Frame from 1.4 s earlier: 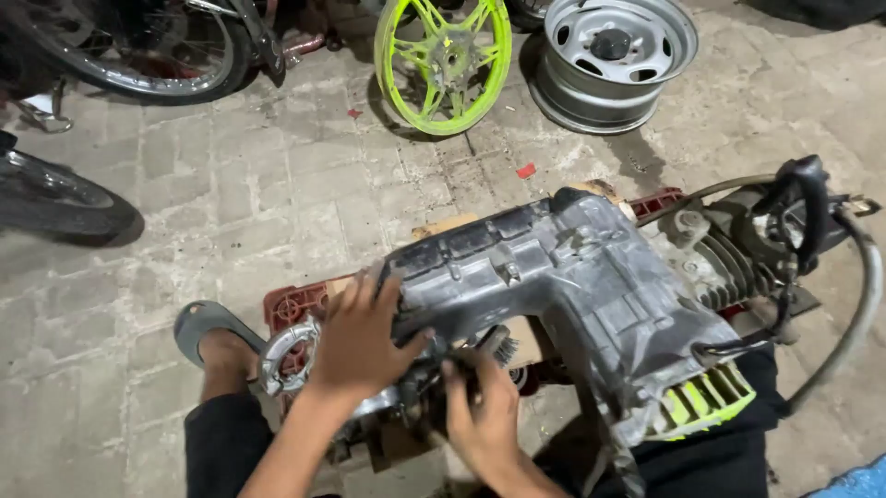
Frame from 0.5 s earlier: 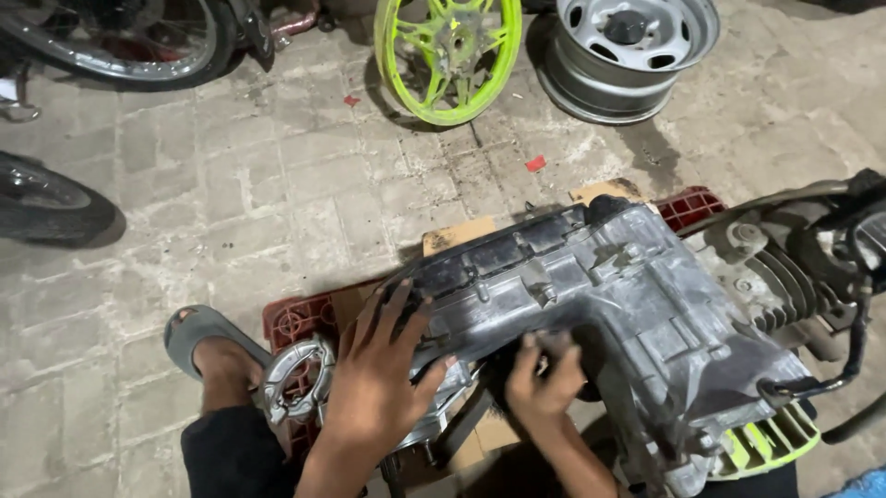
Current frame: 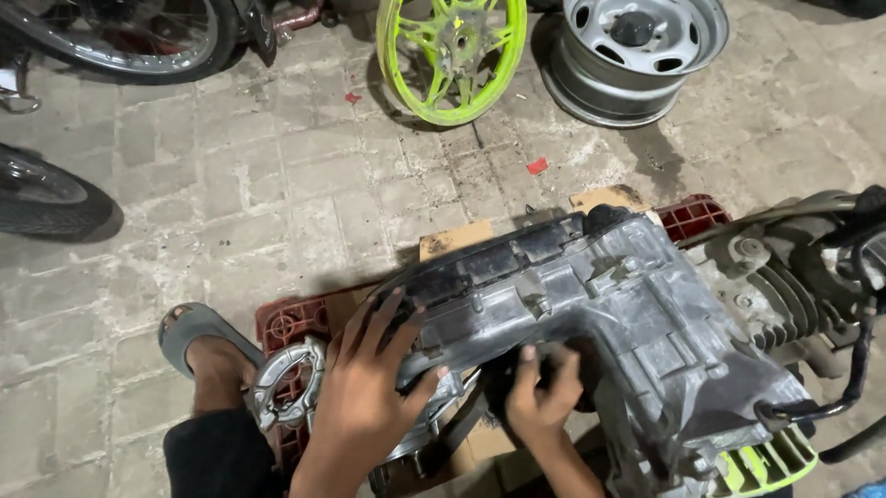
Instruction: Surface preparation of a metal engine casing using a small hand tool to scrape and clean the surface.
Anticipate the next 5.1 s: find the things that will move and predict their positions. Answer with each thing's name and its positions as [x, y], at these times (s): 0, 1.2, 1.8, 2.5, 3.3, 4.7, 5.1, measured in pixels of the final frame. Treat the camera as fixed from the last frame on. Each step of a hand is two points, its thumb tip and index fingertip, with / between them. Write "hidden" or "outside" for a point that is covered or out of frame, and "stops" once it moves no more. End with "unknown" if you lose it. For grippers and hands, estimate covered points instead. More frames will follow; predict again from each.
small piece of grey sandpaper: [548, 353] [552, 353] [512, 364] [513, 363] [536, 357] [527, 355] [520, 360]
right hand: [530, 354]/[538, 351] [534, 358]/[538, 354] [502, 375]/[499, 367] [519, 368]/[519, 366] [526, 365]/[525, 353] [507, 366]/[513, 356] [510, 364]/[517, 351]

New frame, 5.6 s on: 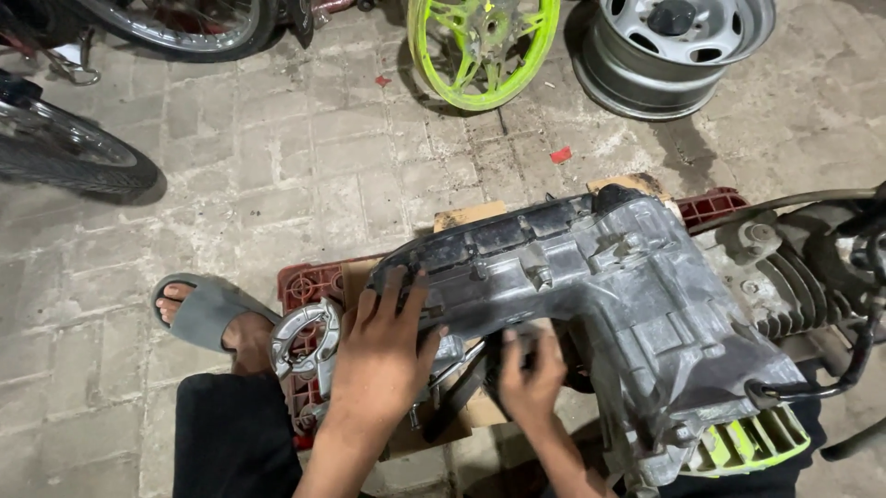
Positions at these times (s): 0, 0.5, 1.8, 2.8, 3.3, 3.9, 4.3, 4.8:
small piece of grey sandpaper: [525, 336] [504, 338] [483, 337] [478, 347] [482, 337] [494, 338] [498, 335] [486, 335]
right hand: [513, 338]/[516, 329] [491, 345]/[495, 338] [477, 349]/[470, 344] [482, 358]/[479, 360] [484, 351]/[484, 342] [486, 350]/[486, 345] [488, 344]/[491, 340] [483, 351]/[478, 335]

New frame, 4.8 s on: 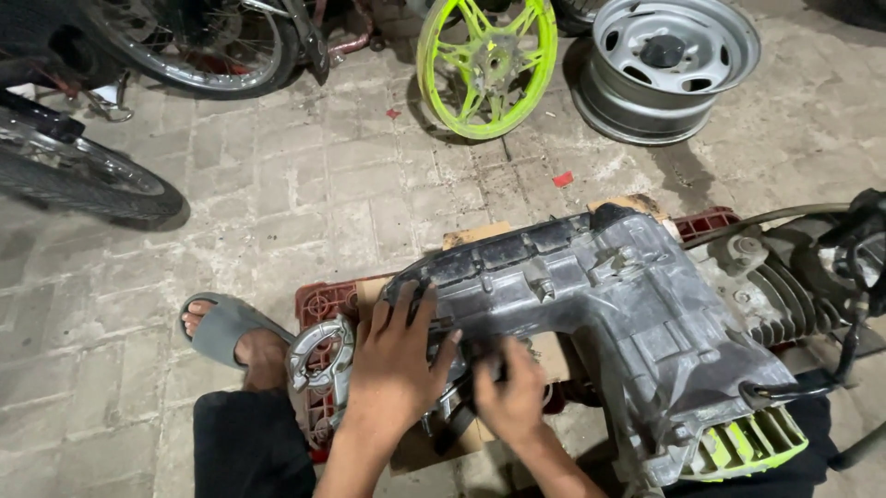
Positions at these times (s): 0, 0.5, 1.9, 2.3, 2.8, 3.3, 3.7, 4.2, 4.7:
small piece of grey sandpaper: [491, 349] [474, 344] [515, 341] [508, 342] [497, 345] [502, 344] [493, 352] stops
left hand: [454, 337]/[426, 287] [429, 326]/[426, 290] stops
right hand: [488, 364]/[483, 348] [494, 349]/[502, 353] [501, 347]/[507, 341] [496, 350]/[500, 342] [483, 354]/[485, 345] [491, 351]/[496, 351] [493, 363]/[490, 360] [490, 357]/[488, 353] [494, 360]/[492, 365]

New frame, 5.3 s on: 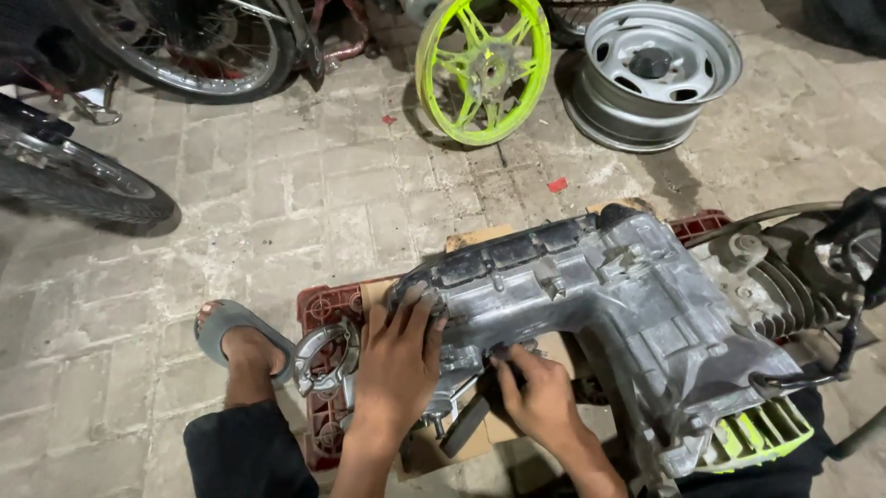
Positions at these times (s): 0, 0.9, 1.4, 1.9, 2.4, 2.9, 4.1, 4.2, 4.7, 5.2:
small piece of grey sandpaper: [500, 354] [507, 339] [506, 342] [483, 347] [493, 345] [491, 353] [485, 359] [480, 358] [500, 351] [490, 356]
right hand: [501, 368]/[502, 366] [494, 346]/[500, 340] [491, 349]/[499, 350] [472, 358]/[477, 346] [483, 351]/[491, 347] [477, 352]/[481, 351] [469, 358]/[472, 358] [467, 363]/[471, 369] [485, 347]/[495, 364] [473, 354]/[478, 360]

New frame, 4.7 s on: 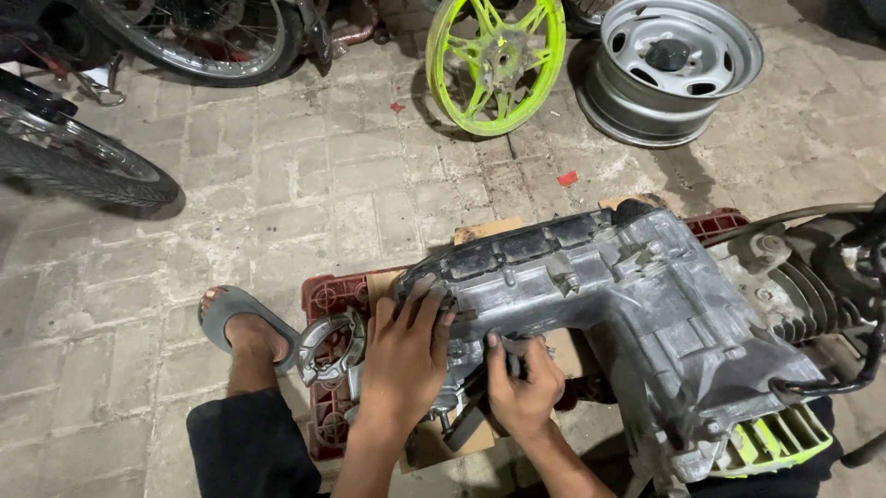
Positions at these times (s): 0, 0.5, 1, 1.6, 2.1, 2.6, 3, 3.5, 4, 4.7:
small piece of grey sandpaper: [509, 343] [500, 348] [486, 351] [509, 343] [516, 343] [549, 331] [575, 323] [536, 317] [492, 297] [487, 301]
left hand: [446, 322]/[438, 293] [446, 321]/[438, 291] [447, 321]/[439, 293] [447, 323]/[438, 291] [449, 319]/[441, 293] [451, 320]/[439, 293] [446, 331]/[430, 303] [442, 334]/[424, 312] stops
right hand: [494, 339]/[504, 356] [482, 346]/[487, 352] [473, 359]/[477, 363] [493, 341]/[505, 360] [499, 340]/[505, 348] [529, 330]/[537, 334] [569, 329]/[574, 334] [530, 325]/[540, 315] [492, 323]/[490, 301] [489, 328]/[487, 310]

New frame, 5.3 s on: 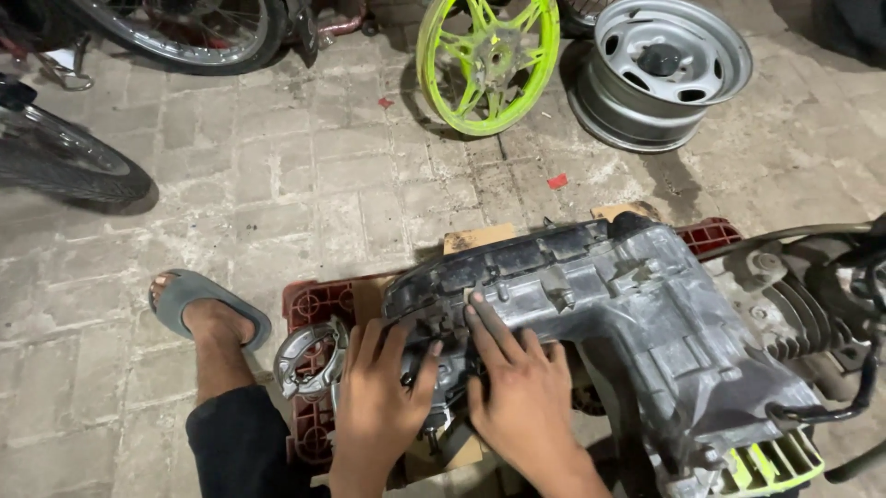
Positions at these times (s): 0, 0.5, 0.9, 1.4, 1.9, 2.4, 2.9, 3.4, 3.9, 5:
small piece of grey sandpaper: [471, 297] [490, 317] [495, 315] [490, 310] [474, 308] [469, 314] [468, 322] [459, 308] [495, 318] [479, 311]
right hand: [484, 382]/[480, 308] [505, 408]/[499, 324] [506, 401]/[501, 319] [504, 377]/[493, 308] [486, 374]/[476, 312] [484, 375]/[497, 299] [484, 369]/[493, 295] [455, 347]/[485, 285] [505, 347]/[493, 306] [485, 332]/[486, 305]

